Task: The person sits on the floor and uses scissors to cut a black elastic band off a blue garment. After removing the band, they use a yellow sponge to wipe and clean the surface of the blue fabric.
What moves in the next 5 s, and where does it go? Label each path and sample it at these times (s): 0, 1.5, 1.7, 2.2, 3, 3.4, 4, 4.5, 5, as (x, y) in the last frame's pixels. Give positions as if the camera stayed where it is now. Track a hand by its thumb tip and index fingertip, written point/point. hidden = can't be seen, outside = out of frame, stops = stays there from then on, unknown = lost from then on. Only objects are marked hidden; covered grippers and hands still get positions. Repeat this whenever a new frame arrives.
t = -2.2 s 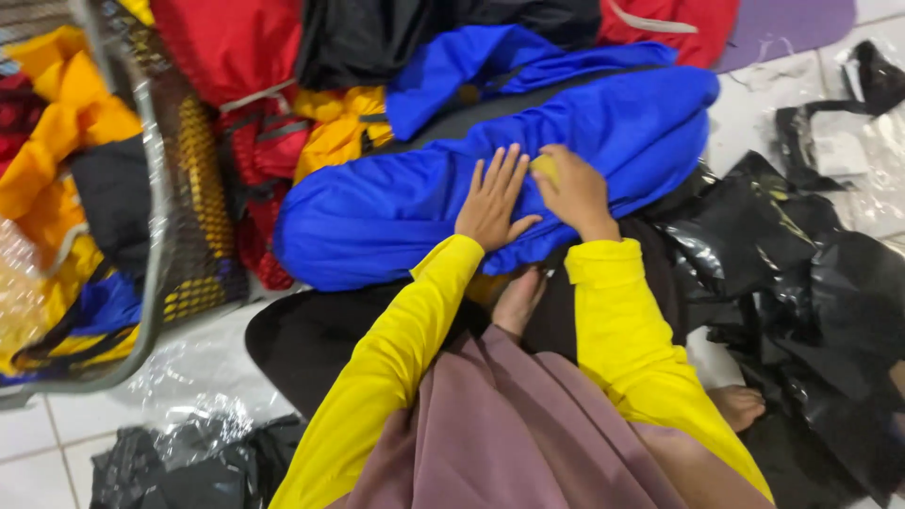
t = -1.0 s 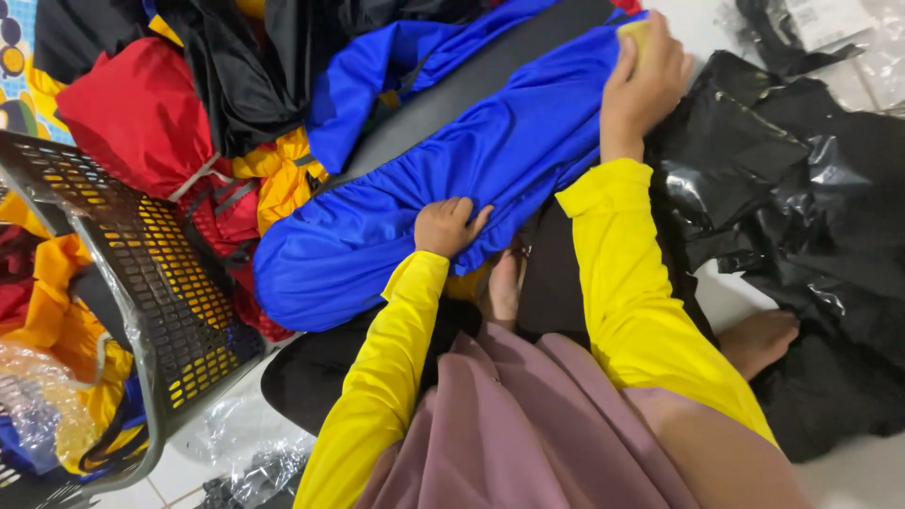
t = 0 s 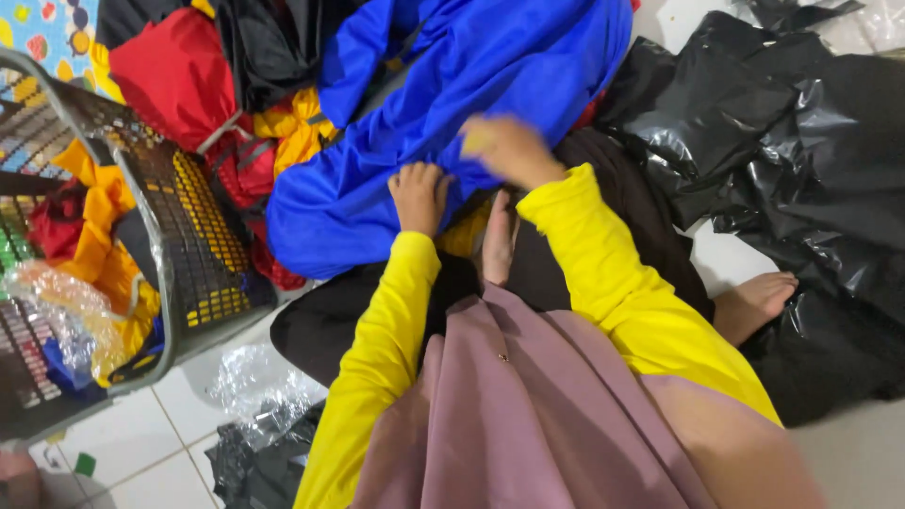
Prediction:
blue elastic-edged fabric cover: (445, 127) (400, 165) (389, 163) (394, 157) (383, 149) (400, 145) (402, 149) (418, 146) (410, 151)
yellow sponge: (477, 140) (521, 118) (370, 217) (482, 120) (372, 190) (441, 142) (415, 162) (373, 218) (476, 122)
left hand: (449, 177)/(437, 177) (349, 220)/(340, 213) (344, 219)/(340, 212) (342, 217)/(337, 212) (346, 248)/(282, 224) (326, 235)/(290, 220) (314, 235)/(290, 220) (310, 232)/(288, 219) (327, 231)/(303, 216)
right hand: (476, 147)/(470, 133) (515, 123)/(524, 107) (381, 211)/(382, 210) (481, 127)/(479, 117) (388, 194)/(383, 195) (452, 147)/(432, 134) (435, 168)/(411, 158) (390, 215)/(372, 220) (485, 137)/(471, 118)

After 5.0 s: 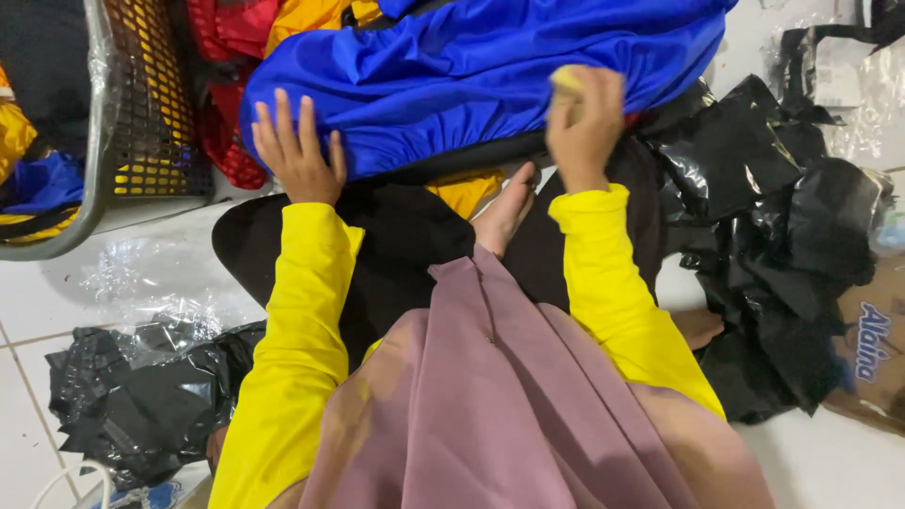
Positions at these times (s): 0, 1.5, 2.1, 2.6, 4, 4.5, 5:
blue elastic-edged fabric cover: (481, 82) (495, 73) (507, 65) (493, 59) (465, 95) (446, 97) (467, 87)
yellow sponge: (567, 82) (501, 102) (506, 111) (522, 79) (395, 159) (533, 94) (415, 123)
left hand: (336, 134)/(313, 103) (429, 106)/(425, 103) (424, 110)/(420, 104) (433, 104)/(428, 104) (333, 182)/(261, 141) (334, 159)/(309, 133) (321, 145)/(287, 120)
right hand: (567, 103)/(565, 75) (521, 113)/(501, 89) (514, 112)/(515, 91) (533, 89)/(535, 70) (412, 164)/(409, 146) (525, 93)/(544, 94) (432, 133)/(433, 123)

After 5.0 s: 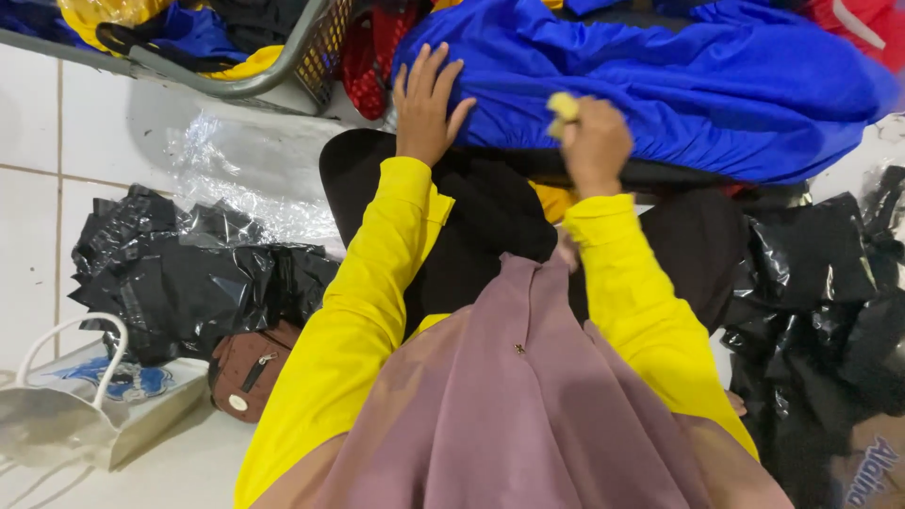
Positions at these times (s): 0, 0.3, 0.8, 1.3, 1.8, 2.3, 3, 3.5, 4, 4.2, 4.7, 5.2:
blue elastic-edged fabric cover: (636, 96) (631, 86) (630, 93) (622, 85) (615, 87) (610, 92) (614, 87) (651, 110) (681, 118) (707, 124) (667, 139) (789, 180)
yellow sponge: (561, 112) (677, 108) (558, 80) (471, 76) (535, 62) (528, 74) (525, 80) (529, 89) (595, 121) (777, 94) (739, 118) outside
left hand: (474, 97)/(459, 60) (404, 51)/(370, 50) (427, 124)/(390, 59) (378, 68)/(385, 32) (386, 53)/(365, 54) (363, 60)/(355, 44) (383, 31)/(374, 22) (433, 34)/(432, 49) (471, 71)/(457, 44) (561, 109)/(562, 94) (560, 158)/(571, 141) (694, 193)/(709, 188)
right hand: (572, 127)/(580, 118) (665, 112)/(685, 118) (572, 99)/(567, 68) (482, 83)/(484, 65) (545, 72)/(546, 58) (528, 77)/(539, 73) (518, 91)/(542, 76) (525, 95)/(543, 100) (596, 126)/(610, 112) (762, 112)/(779, 96) (729, 132)/(783, 92) (900, 210)/outside

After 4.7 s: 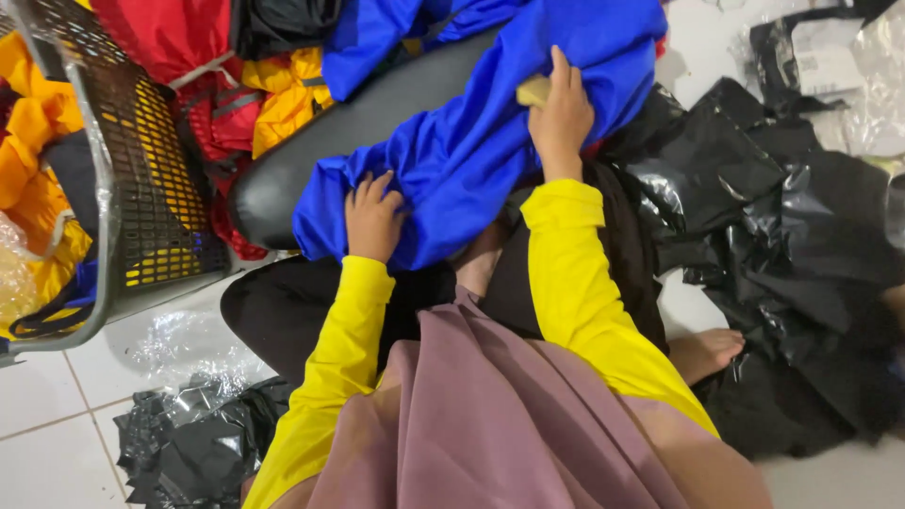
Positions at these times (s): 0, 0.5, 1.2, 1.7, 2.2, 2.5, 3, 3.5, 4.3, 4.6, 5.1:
blue elastic-edged fabric cover: (481, 148) (560, 148) (420, 148) (432, 147) (430, 91) (410, 124) (405, 139) (411, 142) (409, 137) (413, 140) (404, 141)
yellow sponge: (533, 93) (741, 106) (582, 90) (663, 122) (685, 95) (699, 76) (629, 141) (628, 179) (707, 75) (500, 150) (528, 109)
left hand: (405, 214)/(400, 197) (443, 227)/(452, 216) (310, 159)/(286, 132) (328, 245)/(335, 226) (120, 195)/(111, 152) (244, 251)/(228, 203) (364, 228)/(345, 182) (282, 236)/(277, 193) (508, 197)/(532, 165) (512, 196)/(525, 174) (516, 192)/(521, 163)
right hand: (538, 107)/(549, 53) (725, 94)/(758, 81) (567, 74)/(571, 73) (623, 137)/(660, 111) outside (665, 119)/(697, 77) (618, 156)/(639, 127) (638, 185)/(640, 168) (659, 74)/(734, 62) (500, 143)/(517, 127) (520, 122)/(537, 105)

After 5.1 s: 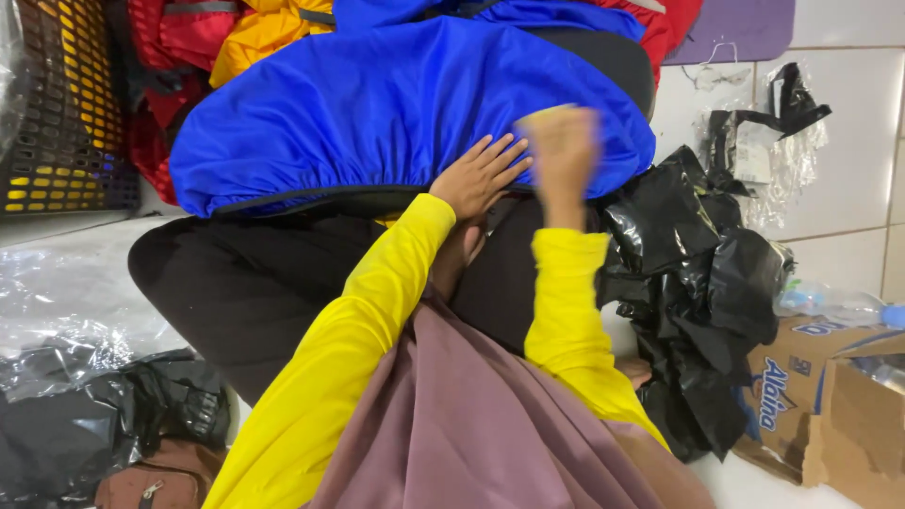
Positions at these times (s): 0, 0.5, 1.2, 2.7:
blue elastic-edged fabric cover: (410, 110) (402, 113) (403, 115) (388, 114)
yellow sponge: (549, 119) (592, 108) (541, 82) (453, 12)
left hand: (509, 195)/(521, 168) (499, 192)/(501, 145) (464, 166)/(435, 98) (404, 169)/(349, 110)
right hand: (539, 129)/(557, 117) (588, 107)/(608, 104) (523, 83)/(537, 87) (448, 13)/(459, 12)

